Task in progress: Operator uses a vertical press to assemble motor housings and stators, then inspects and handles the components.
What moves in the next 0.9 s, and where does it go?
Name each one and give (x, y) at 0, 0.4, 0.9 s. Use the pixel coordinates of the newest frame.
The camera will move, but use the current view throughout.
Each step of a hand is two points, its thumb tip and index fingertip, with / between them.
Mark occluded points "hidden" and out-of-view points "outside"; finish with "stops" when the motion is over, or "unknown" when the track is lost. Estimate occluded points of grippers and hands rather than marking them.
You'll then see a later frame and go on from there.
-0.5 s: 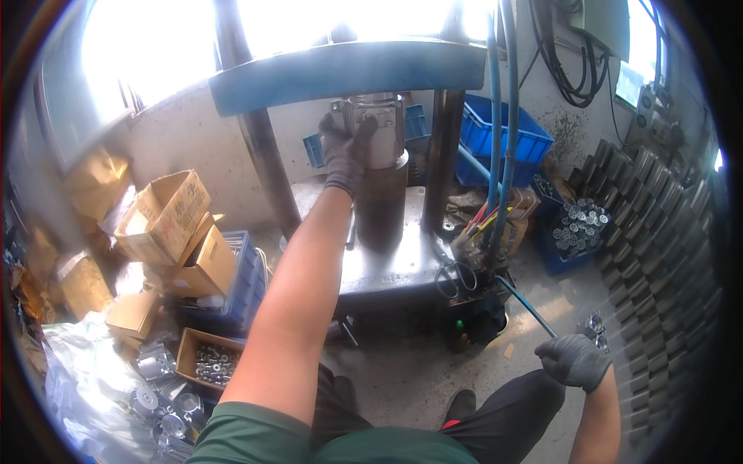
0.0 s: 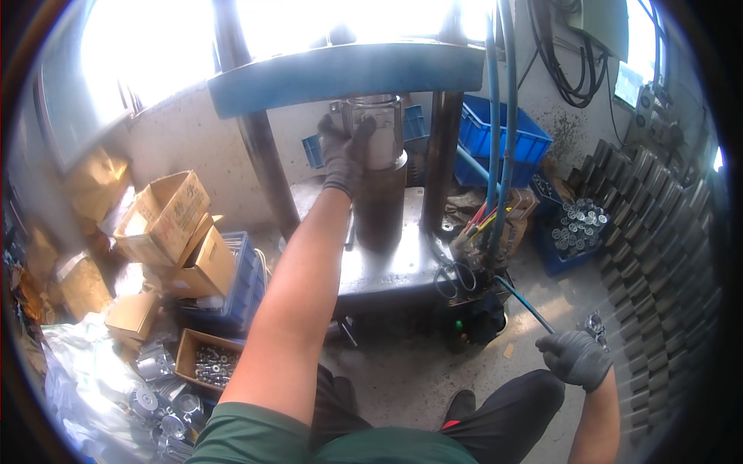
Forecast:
right hand: (548, 352)/(543, 343) (547, 353)/(542, 341) (561, 312)/(558, 301)

